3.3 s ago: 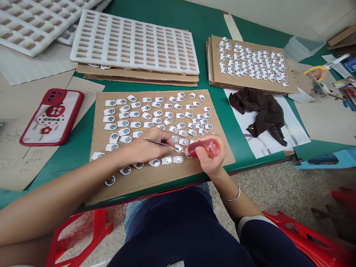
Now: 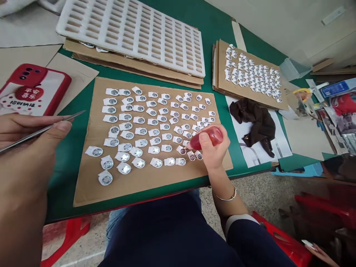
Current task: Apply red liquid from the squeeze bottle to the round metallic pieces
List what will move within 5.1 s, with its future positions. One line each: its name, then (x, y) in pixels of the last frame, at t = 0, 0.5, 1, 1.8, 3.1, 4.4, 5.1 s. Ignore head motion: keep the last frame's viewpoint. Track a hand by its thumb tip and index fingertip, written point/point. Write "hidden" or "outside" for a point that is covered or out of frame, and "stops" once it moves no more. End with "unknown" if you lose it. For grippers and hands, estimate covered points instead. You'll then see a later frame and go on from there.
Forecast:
red squeeze bottle: (206, 138) (204, 138) (228, 129) (224, 144) (202, 148) (198, 146) (200, 145)
metal tweezers: hidden hidden hidden (177, 205) (184, 201) stops
right hand: (200, 134)/(206, 131) (201, 133)/(206, 131) (237, 122)/(222, 124) (222, 141)/(215, 140) (189, 151)/(194, 144) (186, 149)/(191, 145) (187, 146)/(195, 140)

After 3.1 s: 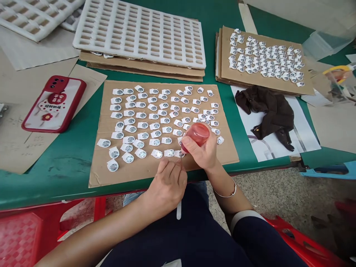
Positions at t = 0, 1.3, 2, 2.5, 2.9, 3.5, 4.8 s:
red squeeze bottle: (195, 137) (192, 136) (194, 135) (196, 133) (197, 133) (219, 159) (209, 159)
metal tweezers: (180, 190) (179, 190) (179, 189) (178, 190) (171, 187) (162, 151) (162, 152)
left hand: (182, 173)/(183, 175) (181, 173)/(181, 174) (181, 173)/(182, 172) (181, 171)/(181, 175) (177, 169)/(178, 178) (175, 154)/(176, 158) (174, 154)/(178, 158)
right hand: (181, 140)/(187, 133) (178, 138)/(185, 135) (181, 135)/(188, 130) (183, 135)/(190, 130) (182, 137)/(192, 131) (211, 158)/(218, 150) (197, 158)/(207, 151)

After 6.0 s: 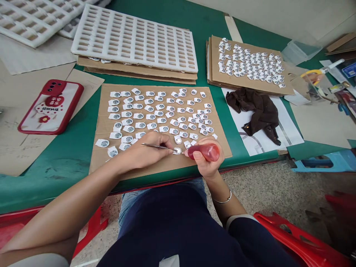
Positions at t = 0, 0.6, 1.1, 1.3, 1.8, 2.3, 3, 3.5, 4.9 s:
red squeeze bottle: (204, 152) (202, 152) (203, 151) (220, 127) (193, 129) (179, 135) (175, 136) (175, 136) (180, 133)
metal tweezers: (159, 147) (159, 147) (158, 146) (142, 141) (150, 174) (157, 179) (165, 185) stops
left hand: (170, 150)/(173, 155) (170, 151)/(173, 154) (171, 151)/(173, 153) (165, 145)/(165, 144) (161, 164)/(164, 163) unknown
right hand: (193, 152)/(200, 146) (191, 153)/(198, 147) (198, 150)/(202, 143) (233, 120)/(218, 121) (190, 124)/(191, 121) (166, 135)/(175, 129) (161, 136)/(171, 130) (162, 136)/(171, 129) (164, 135)/(176, 128)

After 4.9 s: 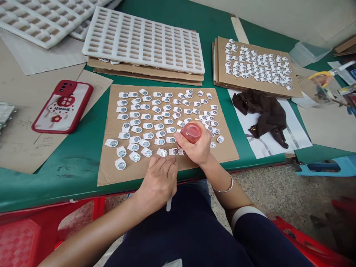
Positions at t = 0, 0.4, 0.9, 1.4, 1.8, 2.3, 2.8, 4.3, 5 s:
red squeeze bottle: (190, 134) (197, 140) (192, 141) (207, 141) (202, 151) (203, 148) (201, 148) (200, 152) (199, 152)
metal tweezers: (171, 185) (173, 185) (172, 185) (166, 184) (156, 148) (154, 148) stops
left hand: (174, 169)/(179, 173) (174, 169)/(176, 174) (174, 170)/(176, 173) (172, 166)/(174, 171) (169, 152)/(171, 156) stops
right hand: (174, 135)/(186, 129) (184, 139)/(192, 133) (181, 141)/(189, 135) (203, 138)/(204, 132) (193, 151)/(199, 143) (192, 147)/(199, 142) (189, 147)/(196, 142) (188, 151)/(196, 145) (188, 151)/(194, 146)

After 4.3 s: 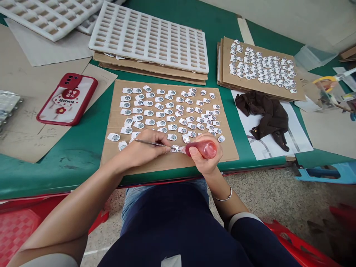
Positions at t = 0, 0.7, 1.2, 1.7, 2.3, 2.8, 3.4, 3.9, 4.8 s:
red squeeze bottle: (201, 149) (200, 149) (197, 149) (196, 150) (235, 122) (254, 89) (252, 96) stops
metal tweezers: (154, 144) (154, 144) (154, 144) (154, 143) (142, 139) (152, 143) (158, 146) (161, 146) (174, 150)
left hand: (170, 149)/(170, 150) (170, 149)/(170, 151) (170, 149)/(170, 151) (170, 149)/(169, 151) (167, 142)/(165, 142) (172, 141)/(169, 137) (175, 149)/(174, 146) (174, 149)/(175, 147) (186, 152)/(189, 149)
right hand: (189, 148)/(197, 143) (189, 148)/(195, 144) (185, 148)/(192, 145) (185, 149)/(192, 144) (247, 116)/(234, 115) (276, 75)/(249, 87) (274, 83)/(247, 94) (272, 82)/(248, 91) (271, 81)/(245, 92)

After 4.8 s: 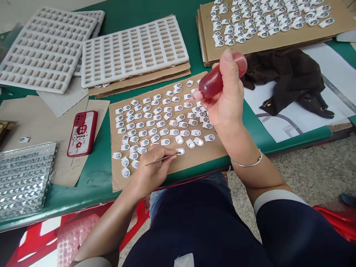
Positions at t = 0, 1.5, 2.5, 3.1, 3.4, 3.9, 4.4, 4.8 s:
red squeeze bottle: (220, 76) (220, 77) (203, 89) (203, 89) (204, 88) (184, 97) (157, 124) (158, 127)
metal tweezers: (160, 159) (160, 144) (146, 151) (147, 151) (147, 151) (154, 160) (167, 174) (170, 174)
left hand: (174, 158)/(177, 154) (174, 143)/(176, 141) (157, 148)/(159, 145) (157, 147)/(159, 145) (157, 147)/(160, 145) (157, 153)/(162, 153) (161, 160)/(167, 165) (164, 158)/(168, 165)
right hand: (234, 49)/(214, 74) (226, 50)/(213, 82) (209, 67)/(201, 85) (209, 70)/(204, 81) (210, 70)/(201, 82) (180, 82)/(180, 91) (144, 130)/(153, 122) (147, 133)/(155, 126)

